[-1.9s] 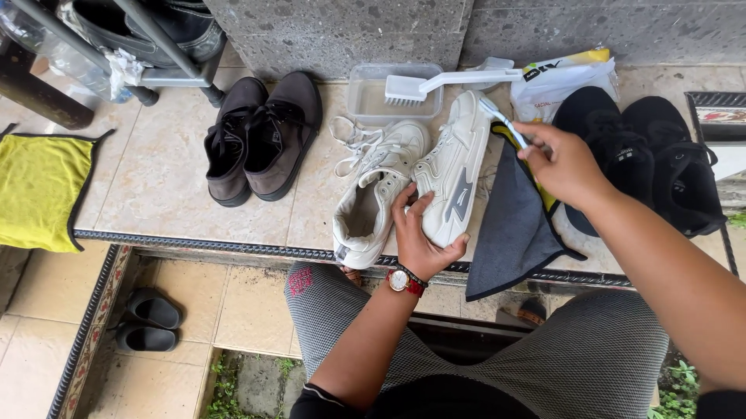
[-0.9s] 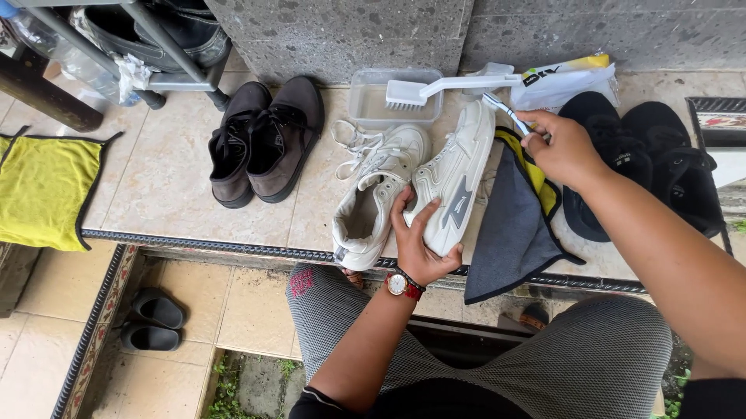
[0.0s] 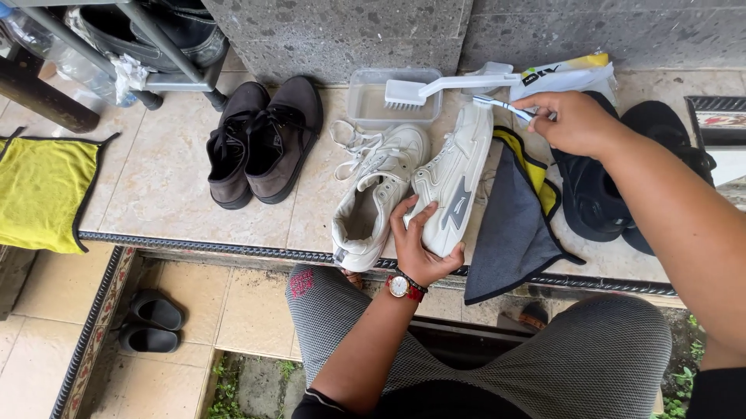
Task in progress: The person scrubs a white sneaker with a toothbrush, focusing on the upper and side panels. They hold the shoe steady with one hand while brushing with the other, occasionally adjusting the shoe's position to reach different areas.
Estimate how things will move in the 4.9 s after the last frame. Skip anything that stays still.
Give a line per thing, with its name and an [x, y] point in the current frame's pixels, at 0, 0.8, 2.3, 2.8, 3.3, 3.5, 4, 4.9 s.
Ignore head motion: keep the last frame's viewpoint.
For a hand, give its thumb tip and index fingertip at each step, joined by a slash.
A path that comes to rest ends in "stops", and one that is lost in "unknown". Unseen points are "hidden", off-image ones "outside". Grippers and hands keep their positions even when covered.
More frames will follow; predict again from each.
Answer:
blue and white toothbrush: [522, 113] [528, 113] [523, 137] [517, 152] [512, 152] [503, 161] [520, 147] [509, 169]
right hand: [542, 120]/[512, 106] [544, 115]/[519, 103] [532, 149]/[517, 125] [529, 167]/[515, 140] [521, 169]/[510, 140] [511, 178]/[499, 150] [527, 168]/[531, 133] [519, 188]/[514, 163]

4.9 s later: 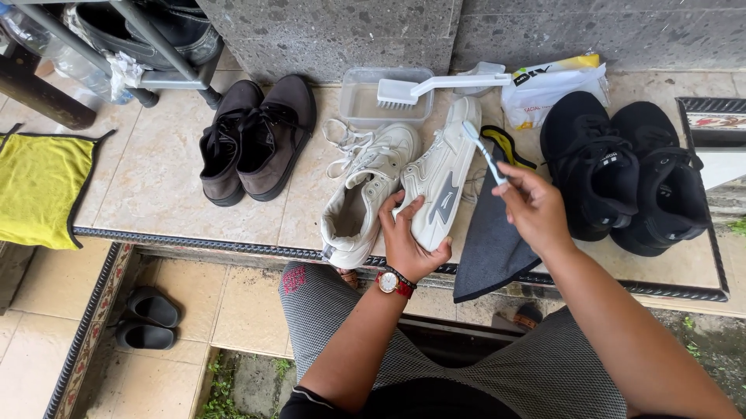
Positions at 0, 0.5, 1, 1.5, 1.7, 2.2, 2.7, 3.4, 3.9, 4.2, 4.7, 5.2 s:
blue and white toothbrush: [494, 170] [495, 175] [504, 158] [506, 155] [507, 147] [516, 149] [509, 156] [516, 127] [513, 133] [501, 158] [498, 178] [510, 178]
right hand: [504, 188]/[499, 164] [505, 195]/[502, 171] [516, 179]/[509, 153] [517, 176]/[511, 152] [516, 162]/[511, 140] [526, 162]/[521, 144] [522, 175]/[513, 152] [531, 136]/[517, 122] [527, 143]/[515, 128] [518, 174]/[503, 151] [513, 196]/[503, 175] [522, 197]/[514, 173]

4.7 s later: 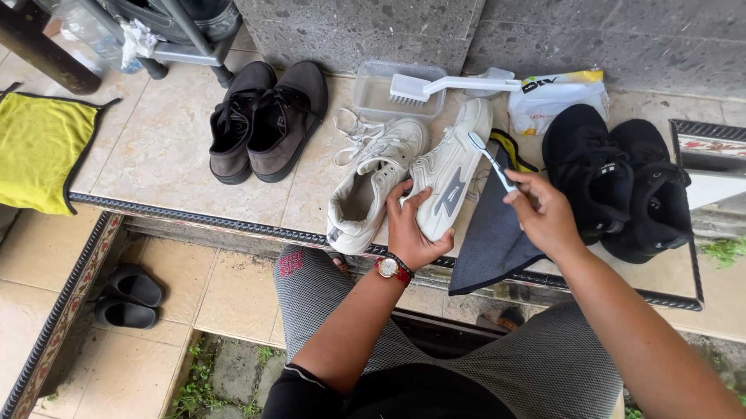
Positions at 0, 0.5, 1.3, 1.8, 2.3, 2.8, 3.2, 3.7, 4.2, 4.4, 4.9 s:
blue and white toothbrush: [501, 176] [512, 177] [497, 188] [503, 184] [503, 175] [488, 182] [517, 162] [526, 142] [527, 142] [529, 145] [525, 148]
right hand: [514, 195]/[506, 173] [522, 196]/[517, 173] [506, 210]/[500, 181] [515, 205]/[509, 177] [513, 196]/[511, 169] [500, 199]/[495, 178] [538, 185]/[545, 164] [556, 142]/[553, 143] [539, 145]/[550, 138] [543, 148]/[550, 144] [542, 149]/[546, 145]

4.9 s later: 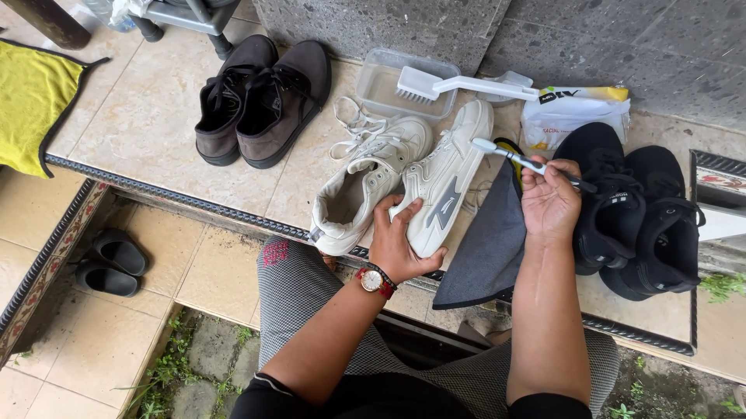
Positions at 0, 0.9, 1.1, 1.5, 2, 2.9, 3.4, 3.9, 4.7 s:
blue and white toothbrush: [534, 165] [532, 166] [536, 165] [532, 172] [535, 167] [531, 172] [527, 171] [528, 168] [523, 181]

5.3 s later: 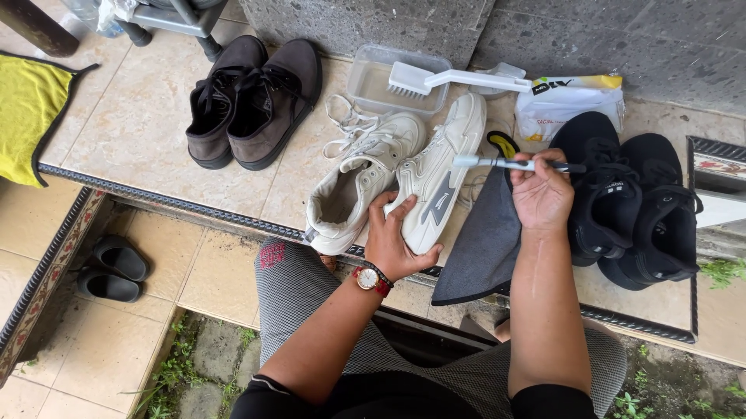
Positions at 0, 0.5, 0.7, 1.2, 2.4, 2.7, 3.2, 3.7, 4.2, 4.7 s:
blue and white toothbrush: [520, 164] [521, 164] [518, 171] [518, 174] [532, 166] [529, 168] [526, 166] [529, 157] [534, 150] [527, 154]
right hand: [543, 160]/[540, 157] [542, 160]/[543, 157] [537, 163]/[537, 162] [539, 165]/[536, 164] [555, 162]/[558, 159] [551, 163]/[553, 159] [549, 161]/[546, 159] [552, 159]/[552, 156] [552, 155]/[553, 152] [544, 157]/[544, 153]

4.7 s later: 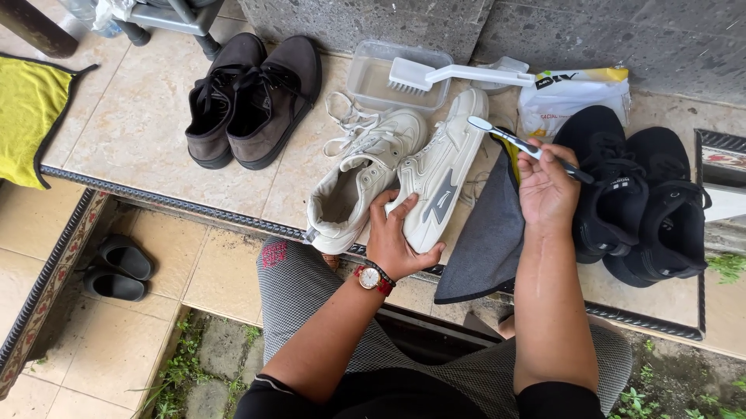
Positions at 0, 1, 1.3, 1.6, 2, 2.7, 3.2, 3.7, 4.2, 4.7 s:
blue and white toothbrush: [530, 149] [537, 150] [526, 148] [528, 148] [533, 147] [534, 133] [536, 134] [528, 127] [547, 109] [544, 115]
right hand: [547, 152]/[548, 148] [557, 154]/[557, 148] [546, 150]/[545, 145] [549, 151]/[548, 147] [551, 150]/[551, 144] [549, 139]/[548, 130] [553, 138]/[551, 128] [542, 131]/[537, 123] [560, 102]/[557, 101] [553, 110]/[552, 105]

